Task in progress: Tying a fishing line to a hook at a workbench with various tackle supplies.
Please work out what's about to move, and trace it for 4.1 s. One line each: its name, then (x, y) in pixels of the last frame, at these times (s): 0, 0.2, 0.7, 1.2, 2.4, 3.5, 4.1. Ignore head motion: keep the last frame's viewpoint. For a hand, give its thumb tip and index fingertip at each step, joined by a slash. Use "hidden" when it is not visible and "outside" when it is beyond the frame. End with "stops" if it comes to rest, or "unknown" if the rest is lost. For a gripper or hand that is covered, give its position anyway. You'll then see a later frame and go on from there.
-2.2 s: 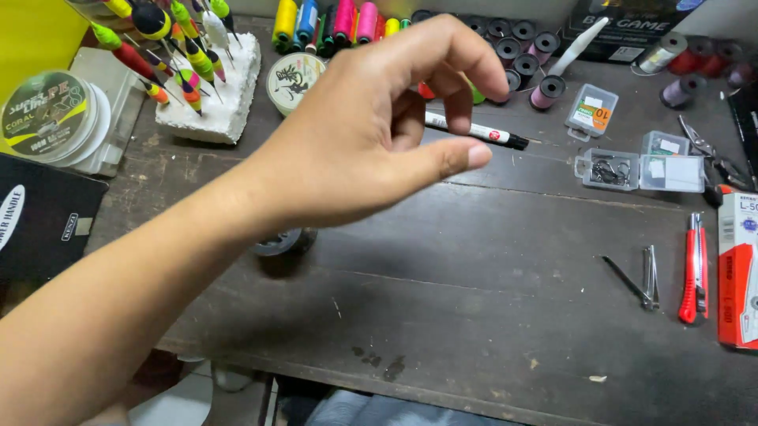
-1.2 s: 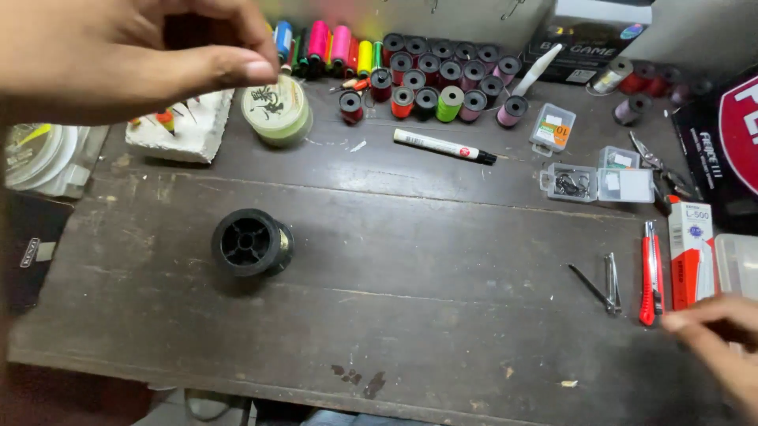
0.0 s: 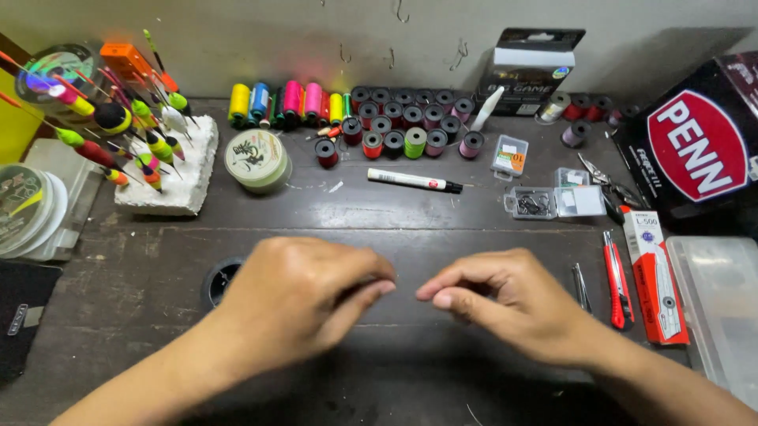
thin clear fishing line: (405, 291) (400, 256) (361, 244) (444, 274) (475, 256) (452, 267) (450, 261)
left hand: (387, 289)/(386, 283) (311, 249)/(308, 250) (169, 266)/(181, 261) (451, 314)/(442, 213) (445, 265)/(450, 265) (451, 261)/(441, 264) (444, 257)/(442, 257)
right hand: (437, 301)/(423, 298) (502, 271)/(489, 273) (551, 226)/(541, 229) (456, 271)/(454, 275) (504, 237)/(504, 243) (455, 271)/(449, 241) (454, 260)/(450, 245)

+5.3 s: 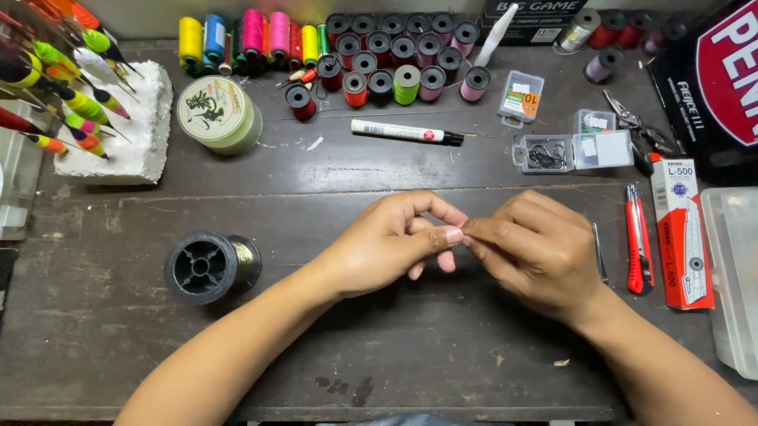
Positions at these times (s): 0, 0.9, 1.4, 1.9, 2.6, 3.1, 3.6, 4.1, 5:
thin clear fishing line: (463, 235) (473, 217) (484, 210) (493, 197) (444, 238) (448, 239) (461, 233) (450, 246) (486, 204)
left hand: (460, 232)/(466, 225) (424, 229)/(423, 237) (424, 233)/(425, 241) (421, 232)/(423, 243) (432, 238)/(430, 248) (437, 240)/(443, 248) (428, 240)/(444, 243) (444, 243)/(443, 215) (435, 235)/(429, 240)
right hand: (467, 231)/(464, 231) (521, 200)/(520, 199) (543, 180)/(543, 193) (572, 153)/(574, 168) (462, 242)/(452, 218) (455, 236)/(456, 237) (480, 222)/(477, 218) (454, 243)/(453, 245) (535, 175)/(534, 174)

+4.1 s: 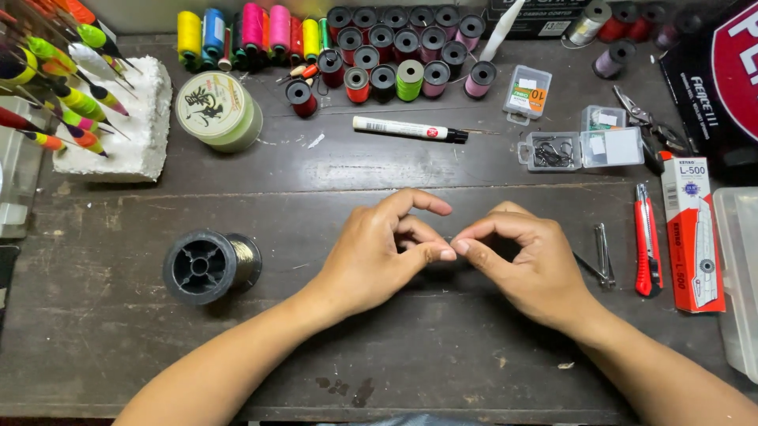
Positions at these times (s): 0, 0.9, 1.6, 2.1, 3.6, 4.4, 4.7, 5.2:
thin clear fishing line: (454, 247) (491, 204) (458, 245) (456, 242) (506, 223) (481, 227) (489, 225) (462, 259)
left hand: (448, 244)/(447, 215) (439, 235)/(432, 241) (444, 241)/(438, 244) (447, 244)/(437, 250) stops
right hand: (458, 244)/(457, 246) (542, 175)/(540, 173) (467, 251)/(468, 233) (460, 245)/(476, 237) (587, 184)/(581, 186) (516, 201)/(514, 203) (558, 180)/(554, 182) (473, 267)/(480, 238)

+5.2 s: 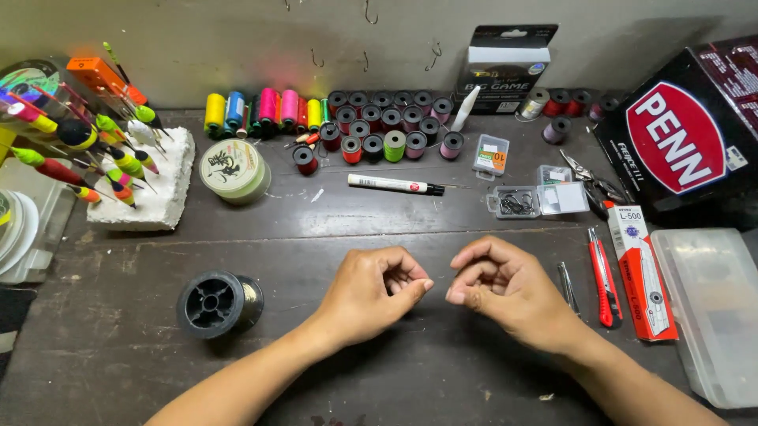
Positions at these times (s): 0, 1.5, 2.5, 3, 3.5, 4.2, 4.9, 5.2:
thin clear fishing line: (442, 290) (460, 268) (462, 261) (449, 283) (440, 294) (438, 292) (441, 287) (449, 283)
right hand: (451, 296)/(456, 272) (495, 237)/(495, 237) (512, 211)/(511, 214) (467, 284)/(475, 249) (443, 296)/(456, 274) (440, 293)/(430, 270) (444, 281)/(443, 277) (468, 260)/(468, 262)

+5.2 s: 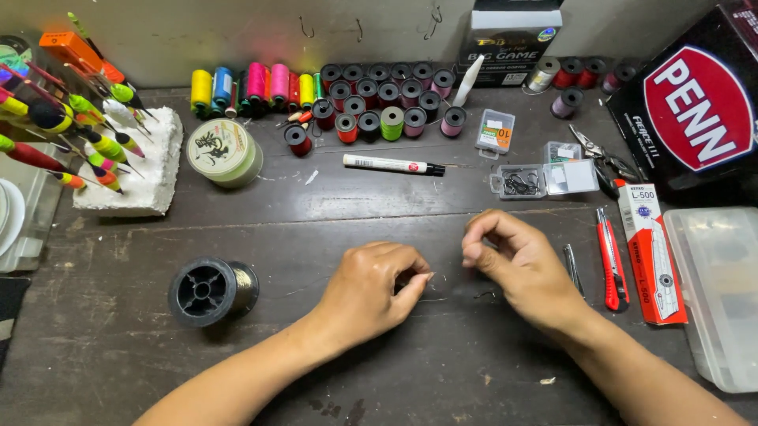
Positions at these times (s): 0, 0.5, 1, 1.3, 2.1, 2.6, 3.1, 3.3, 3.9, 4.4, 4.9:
thin clear fishing line: (448, 267) (465, 252) (441, 271) (443, 268) (449, 257) (449, 258) (449, 259) (447, 260) (429, 224) (424, 243) (440, 237)
left hand: (424, 274)/(423, 277) (423, 273)/(423, 275) (424, 275)/(424, 275) (424, 273)/(426, 260) (425, 271)/(433, 272) (428, 274)/(431, 268) (435, 270)/(440, 258) (431, 266)/(435, 265) (419, 241)/(426, 240) (389, 221)/(388, 227) (360, 238)/(360, 238)
right hand: (467, 243)/(468, 246) (522, 213)/(521, 215) (447, 261)/(452, 263) (456, 253)/(459, 256) (465, 237)/(460, 241) (465, 239)/(463, 240) (458, 253)/(457, 252) (462, 253)/(459, 254) (479, 217)/(480, 200) (469, 269)/(456, 275) (521, 236)/(520, 238)

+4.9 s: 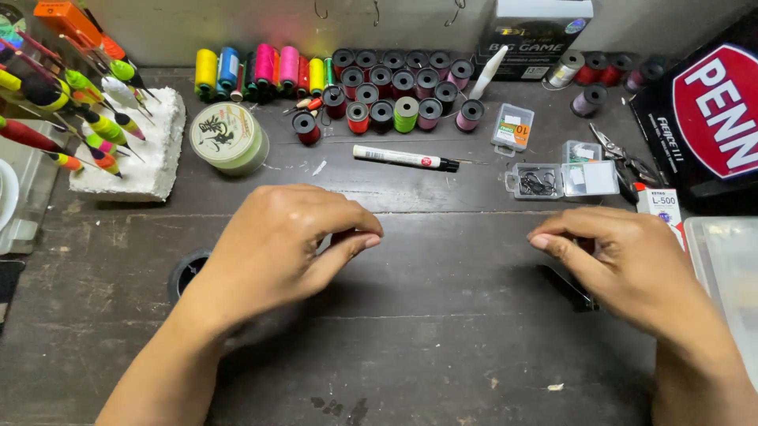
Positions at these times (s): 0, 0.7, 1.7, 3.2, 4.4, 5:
thin clear fishing line: (456, 238) (433, 256) (442, 257) (450, 256) (443, 279) (451, 271)
left hand: (374, 236)/(373, 237) (312, 277)/(336, 289) (368, 288)/(372, 295) (438, 256)/(448, 247) (437, 259)/(442, 256) (442, 261)/(447, 259)
right hand: (539, 239)/(537, 240) (534, 228)/(530, 241) (477, 243)/(486, 261) (453, 258)/(446, 259) (450, 267)/(445, 267) (453, 266)/(451, 241)

